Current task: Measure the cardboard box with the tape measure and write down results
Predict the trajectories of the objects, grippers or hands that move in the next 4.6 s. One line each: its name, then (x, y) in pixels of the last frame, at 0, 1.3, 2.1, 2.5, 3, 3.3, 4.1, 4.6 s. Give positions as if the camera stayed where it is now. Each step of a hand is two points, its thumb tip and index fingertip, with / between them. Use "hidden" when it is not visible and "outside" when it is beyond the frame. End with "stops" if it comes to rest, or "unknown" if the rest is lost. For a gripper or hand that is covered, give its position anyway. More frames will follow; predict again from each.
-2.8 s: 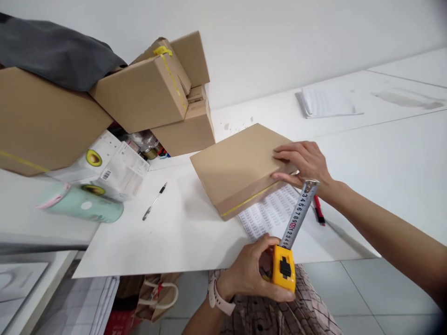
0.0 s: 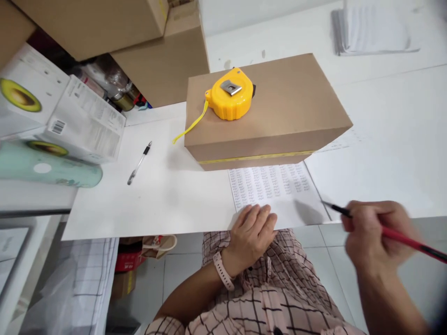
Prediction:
red and black pen: hidden (302, 207) (305, 206) (307, 205) (306, 205) (306, 204) (307, 205) (315, 205)

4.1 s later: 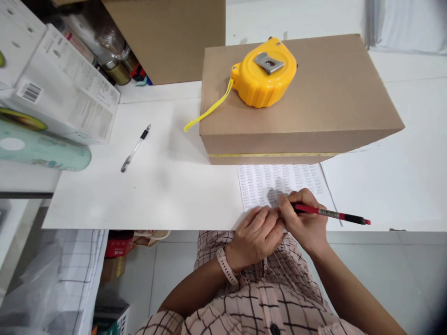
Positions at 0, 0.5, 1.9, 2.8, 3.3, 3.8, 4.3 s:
yellow tape measure: (265, 73) (265, 73) (296, 118) (163, 86) (170, 81) (220, 180) (292, 199)
red and black pen: (326, 213) (337, 214) (343, 190) stops
right hand: (279, 196)/(291, 210) (286, 195)/(297, 208) outside/(412, 152) (372, 57)/(367, 72) (372, 53)/(349, 85) outside/(409, 20) (282, 24)/(304, 43)

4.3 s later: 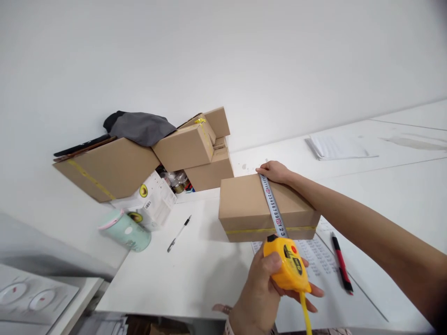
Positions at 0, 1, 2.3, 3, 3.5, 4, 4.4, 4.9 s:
cardboard box with yellow tape: (265, 207) (267, 205) (263, 191) (265, 195) (265, 214) (270, 208) stops
yellow tape measure: (286, 263) (219, 247) (300, 280) (293, 248) (301, 327) outside outside (251, 234)
left hand: (275, 252)/(291, 248) (219, 245)/(216, 228) (313, 297)/(282, 244) (307, 261)/(283, 228) outside/(296, 296) outside/(303, 300) outside/(292, 297) (278, 260)/(254, 220)
right hand: (254, 171)/(266, 175) (312, 191)/(301, 188) (282, 163)/(265, 163) (282, 166)/(270, 162) (295, 195)/(290, 184) (344, 239)/(327, 219) (326, 298)/(312, 276) (323, 249)/(331, 238)

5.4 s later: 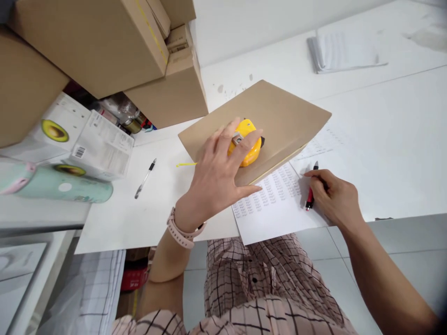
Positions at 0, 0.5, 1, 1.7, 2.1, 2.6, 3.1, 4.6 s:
cardboard box with yellow tape: (262, 130) (254, 141) (261, 134) stops
yellow tape measure: (246, 142) (224, 154) (232, 140) stops
red and black pen: (312, 186) (321, 185) (327, 183) (306, 219) (302, 209) (310, 207) (308, 207) (315, 203)
left hand: (262, 186)/(259, 134) (226, 182)/(241, 149) (245, 189)/(256, 172) (275, 232)/(272, 217) stops
right hand: (313, 180)/(304, 178) (326, 181)/(317, 177) (334, 180)/(329, 174) (283, 201)/(277, 198) (266, 197)/(274, 199) (270, 197)/(280, 208) (268, 197)/(278, 208) (275, 196)/(283, 200)

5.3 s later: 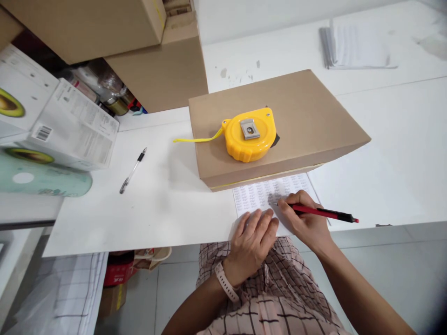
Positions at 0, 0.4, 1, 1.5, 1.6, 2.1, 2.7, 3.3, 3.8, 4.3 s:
yellow tape measure: (250, 134) (250, 134) (250, 134) (250, 134) (250, 134) (250, 134) (250, 134) (314, 213) (194, 165) (149, 131)
red and black pen: (318, 212) (320, 212) (320, 212) (321, 212) (321, 212) (339, 215) (326, 187) stops
left hand: (276, 235)/(276, 220) (276, 234)/(276, 220) (276, 235)/(276, 220) (276, 234)/(276, 220) (276, 234)/(276, 220) (276, 233)/(276, 220) (276, 223)/(284, 211) (364, 224)/(287, 133) (200, 158)/(173, 121) (134, 101)/(145, 120)
right hand: (280, 201)/(290, 210) (279, 201)/(290, 211) (280, 200)/(291, 211) (281, 200)/(292, 210) (281, 200)/(292, 210) (294, 196)/(300, 204) (349, 187)/(339, 169) (394, 198)/(370, 183) outside/(425, 103) (323, 89)/(328, 95)

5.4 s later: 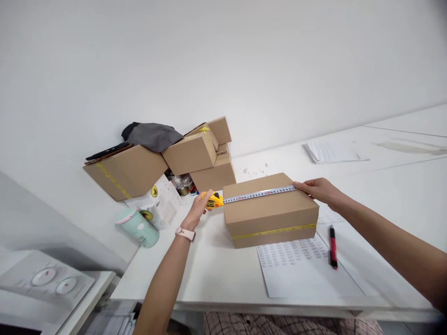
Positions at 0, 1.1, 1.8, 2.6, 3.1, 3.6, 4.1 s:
cardboard box with yellow tape: (269, 210) (269, 210) (269, 210) (269, 210) (265, 193) stops
yellow tape measure: (213, 200) (228, 225) (295, 255) (233, 256) (228, 219) (289, 267) (289, 255)
left hand: (213, 189)/(214, 197) (233, 221)/(232, 213) (288, 243)/(300, 242) (235, 250)/(227, 239) (237, 217)/(228, 207) (301, 270)/(289, 255) (298, 258)/(282, 234)
right hand: (289, 183)/(301, 194) (292, 170)/(294, 178) (254, 178)/(261, 182) (311, 191)/(301, 187) (279, 163)/(275, 167) (279, 169)/(261, 161) (276, 170)/(259, 167)

